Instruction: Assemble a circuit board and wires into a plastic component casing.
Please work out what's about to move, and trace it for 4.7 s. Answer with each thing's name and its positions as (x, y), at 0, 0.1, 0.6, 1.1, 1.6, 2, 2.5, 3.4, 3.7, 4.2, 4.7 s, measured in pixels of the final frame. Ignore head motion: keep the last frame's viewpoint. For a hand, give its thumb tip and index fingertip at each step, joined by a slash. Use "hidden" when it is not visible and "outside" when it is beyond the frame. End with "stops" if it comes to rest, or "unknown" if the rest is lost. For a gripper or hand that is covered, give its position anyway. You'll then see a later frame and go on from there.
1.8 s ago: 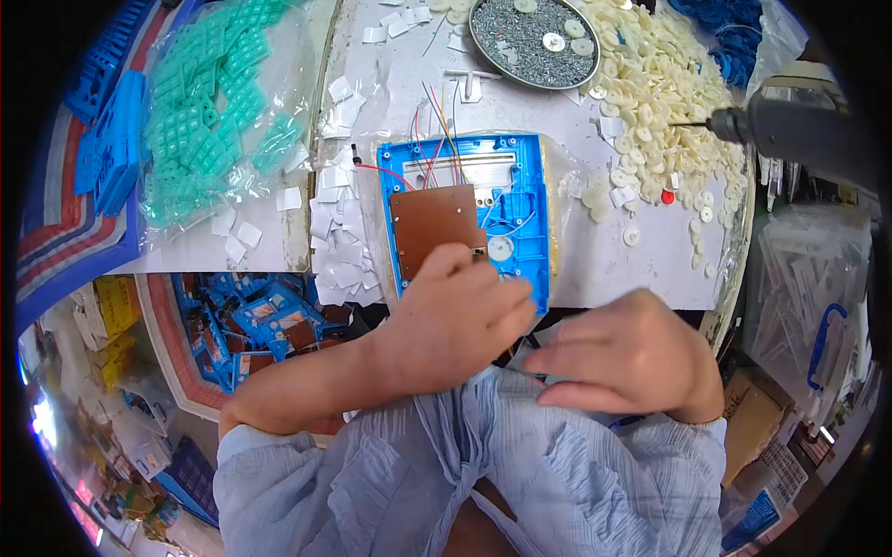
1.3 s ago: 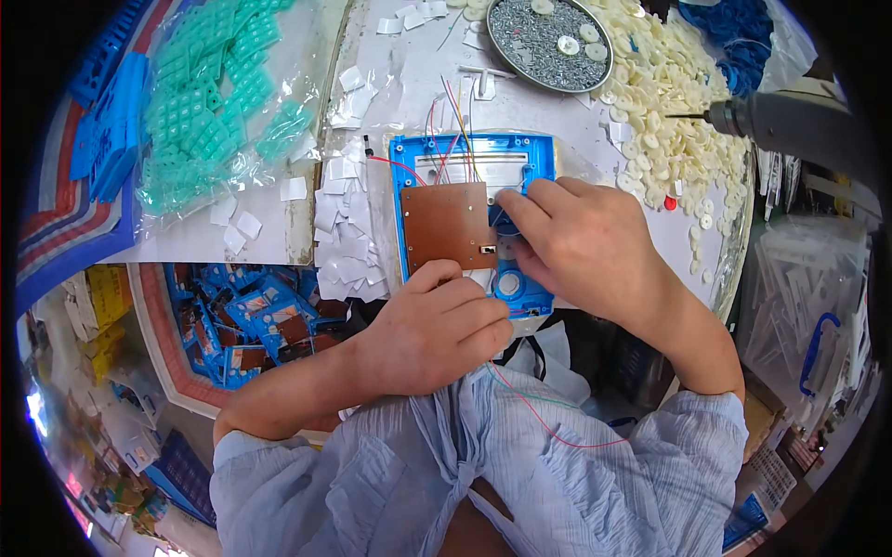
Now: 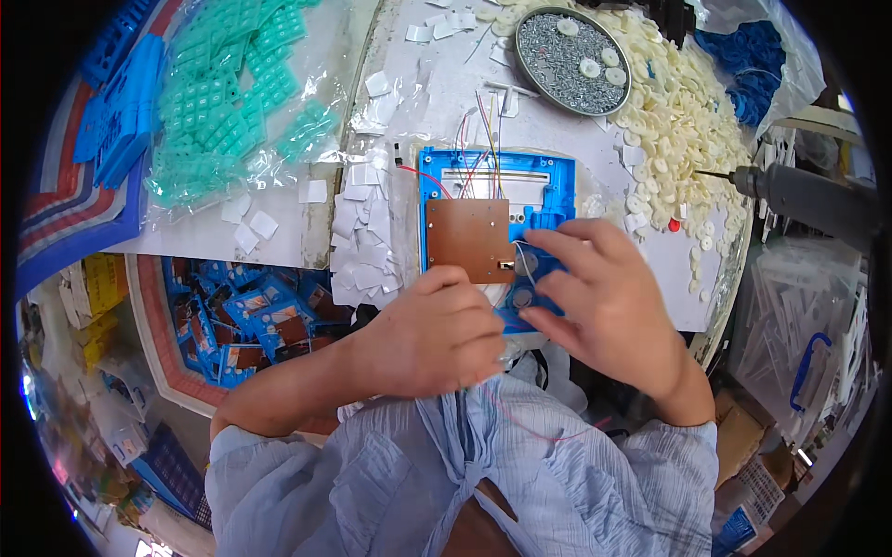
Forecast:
red and green wire pair: (537, 426) (524, 422) (427, 387) stops
left hand: (482, 365)/(498, 348) (467, 384)/(486, 369) (419, 201)/(431, 180) (476, 177)/(470, 151) (477, 166)/(465, 149) (474, 165)/(471, 155) (465, 180)/(464, 165) (476, 173)/(483, 165) (450, 150)/(454, 141) (484, 140)/(482, 135) (504, 184)/(510, 178)
right hand: (542, 293)/(547, 271) (540, 261)/(554, 242) (526, 191)/(535, 184) (491, 179)/(510, 177) (516, 213)/(529, 211) (524, 211)/(522, 193) (506, 176)/(506, 162) (535, 259)/(541, 245) (535, 261)/(539, 245) (546, 264)/(551, 245) (555, 255)/(564, 241)

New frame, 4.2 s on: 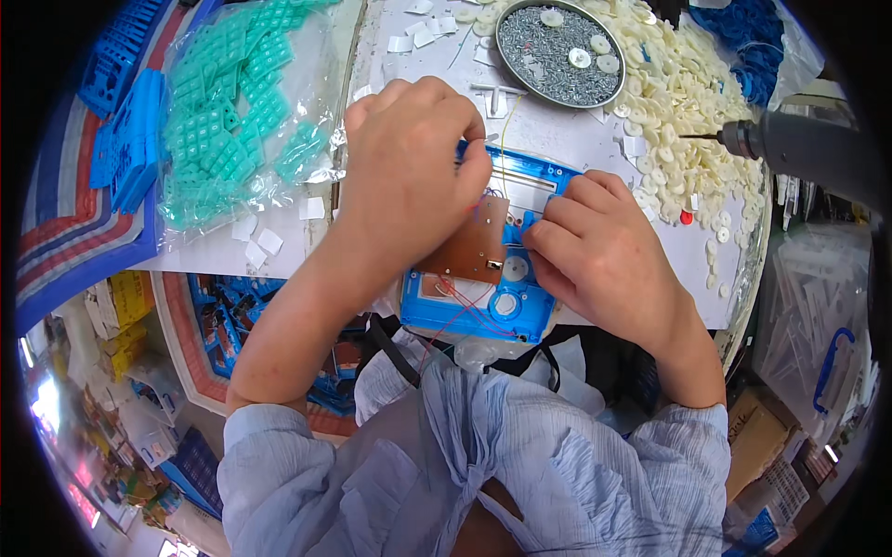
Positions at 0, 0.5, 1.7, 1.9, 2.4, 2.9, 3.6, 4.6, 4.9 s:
blue plastic casing with circuit board: (491, 242) (493, 243) (492, 243) (492, 243) (492, 244) (493, 249) (481, 266) (488, 245) (488, 244)
left hand: (468, 145)/(465, 140) (492, 188)/(496, 182) (507, 209)/(511, 205) (503, 211)/(508, 202) (494, 219)/(498, 203) (491, 239)/(499, 223) (519, 208)/(526, 199) (509, 188)/(507, 176) (505, 196)/(501, 185)
right hand: (543, 266)/(545, 247) (552, 256)/(558, 242) (536, 272)/(538, 261) (541, 262)/(534, 243) (527, 230)/(531, 225) (532, 259)/(537, 246) (534, 270)/(524, 233) (530, 279)/(521, 235) (534, 278)/(520, 230)

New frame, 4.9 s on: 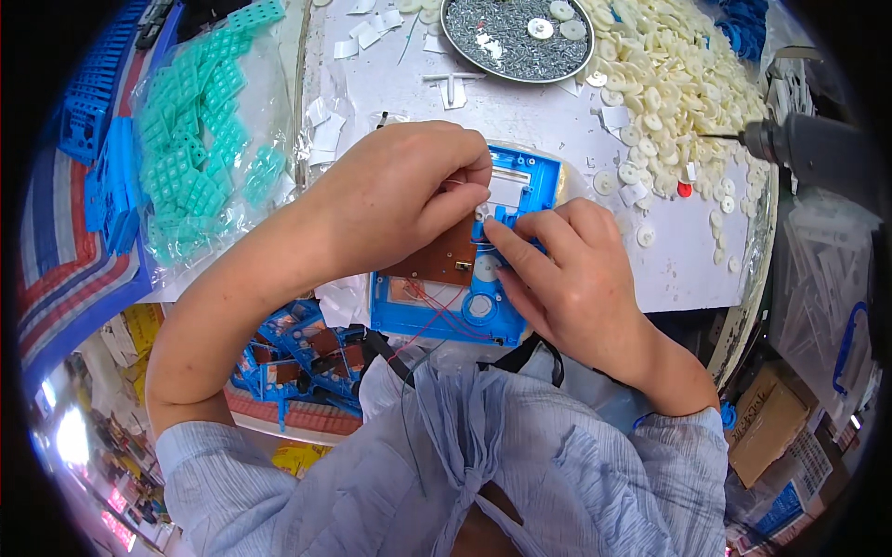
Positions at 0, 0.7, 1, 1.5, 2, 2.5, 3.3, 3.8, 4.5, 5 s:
red wire with small black switch: (383, 120) (383, 120) (383, 120) (383, 120) (383, 120) (383, 120) (383, 120) (383, 120) (432, 170) (456, 185)
left hand: (470, 192)/(465, 181) (461, 246)/(472, 221) (466, 225)/(479, 202) (469, 183)/(462, 178) (465, 202)/(465, 188) (472, 194)/(479, 180) (422, 243)/(443, 215) (334, 177)/(328, 165) (390, 198)/(384, 190) (438, 203)/(438, 182)
right hand: (516, 274)/(492, 227) (515, 278)/(500, 241) (516, 276)/(501, 237) (516, 273)/(489, 219) (508, 267)/(489, 210) (515, 277)/(495, 219) (529, 263)/(493, 216) (518, 273)/(489, 230) (456, 170)/(457, 157) (468, 192)/(462, 176)

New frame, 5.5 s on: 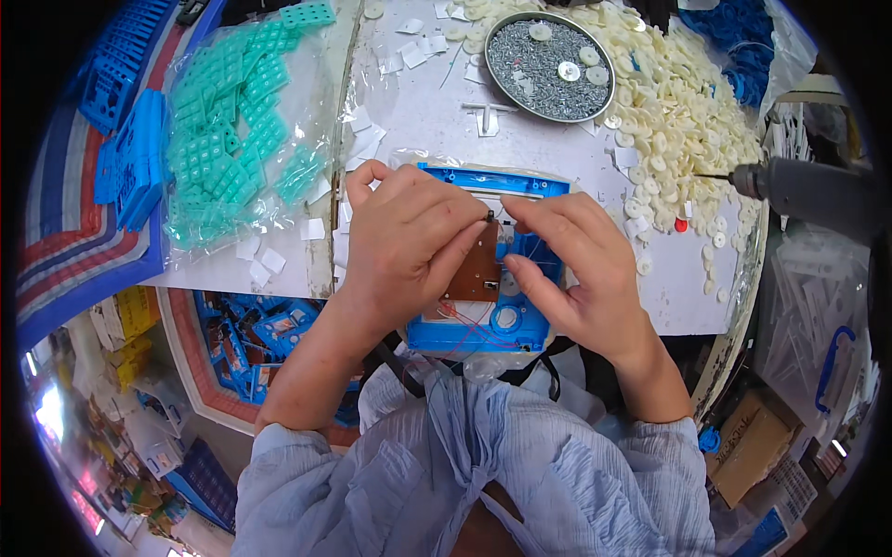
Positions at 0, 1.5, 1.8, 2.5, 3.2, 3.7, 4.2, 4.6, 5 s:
black plastic component: hidden hidden outside (533, 247) (490, 255) (494, 258) (491, 258) (507, 264) (505, 264)
red wire with small black switch: (491, 217) (483, 232) (474, 216) (445, 200) (475, 225) hidden hidden hidden hidden
left hand: (471, 228)/(479, 218) (465, 237)/(473, 228) (458, 226)/(459, 212) (424, 215)/(428, 201) (448, 228)/(453, 217) (447, 245)/(440, 236) (438, 244)/(431, 235) (439, 252)/(438, 242) (435, 251)/(433, 241)
right hand: (516, 263)/(509, 205) outside outside (585, 281)/(565, 233) (539, 282)/(521, 246) (530, 283)/(516, 237) (529, 282)/(511, 235) stops

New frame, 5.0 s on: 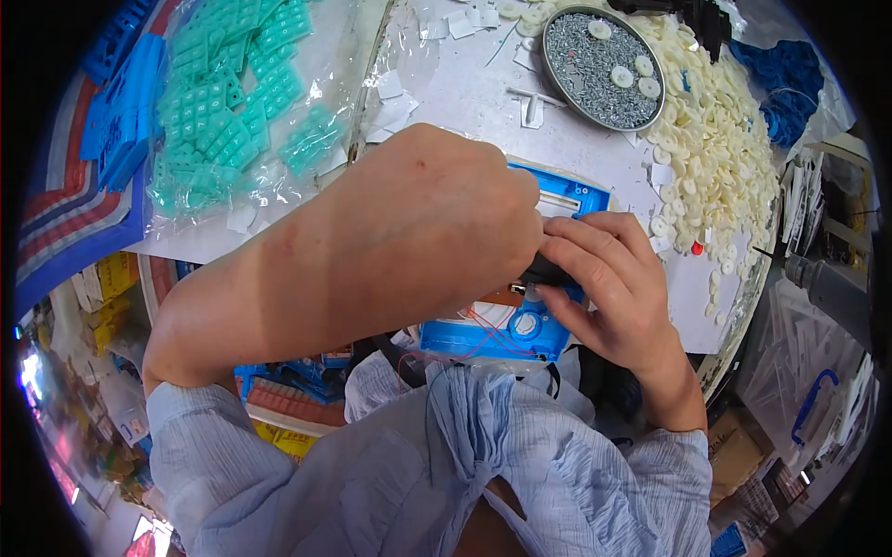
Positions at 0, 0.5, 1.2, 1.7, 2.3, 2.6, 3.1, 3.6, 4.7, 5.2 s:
black plastic component: (535, 270) (541, 274) (510, 261) (504, 262) (506, 264) (506, 265) (504, 273) (535, 284) (522, 275) (502, 272)
left hand: (464, 248)/(466, 238) (465, 248)/(467, 238) (476, 247)/(471, 239) (473, 242)/(468, 227) (473, 246)/(463, 232) (470, 240)/(464, 223) (468, 230)/(464, 215) (470, 241)/(471, 229) stops
right hand: (550, 287)/(546, 237) (544, 289)/(524, 237) (557, 302)/(523, 251) (548, 295)/(529, 236) (543, 290)/(513, 226) (544, 294)/(516, 213) (547, 294)/(536, 237) (550, 296)/(538, 241) (547, 288)/(531, 235) (547, 289)/(511, 241)

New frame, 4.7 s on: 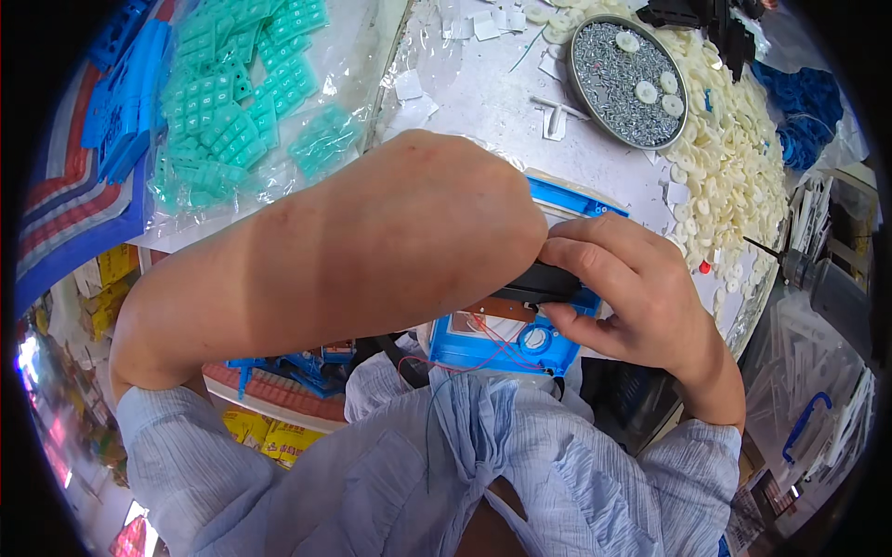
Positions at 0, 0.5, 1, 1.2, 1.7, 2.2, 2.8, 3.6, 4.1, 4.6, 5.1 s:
black plastic component: (530, 283) (509, 279) (505, 280) (504, 281) (501, 292) (509, 283) (508, 262) (551, 258) (528, 267) (533, 271) (538, 271)
gray electric screwdriver: (835, 297) (835, 297) (835, 297) (835, 297) (835, 297) (835, 297) (835, 297) (767, 467) (747, 437) (725, 425) (688, 447)
red wire with small black switch: hidden hidden hidden hidden hidden (505, 271) (507, 249) (520, 253) (528, 255) hidden hidden
left hand: (483, 256)/(483, 244) (489, 251)/(485, 240) (484, 250)/(461, 247) (487, 245)/(464, 239) (498, 240)/(491, 234) (622, 90)/(627, 89) (648, 89)/(646, 91) (514, 299)/(527, 297) (477, 316)/(492, 268) (483, 314)/(497, 258) (486, 303)/(492, 260)
right hand: (559, 305)/(548, 254) (559, 307)/(528, 259) (575, 308)/(530, 264) (574, 306)/(528, 262) (563, 336)/(525, 276) (568, 326)/(561, 252) unknown

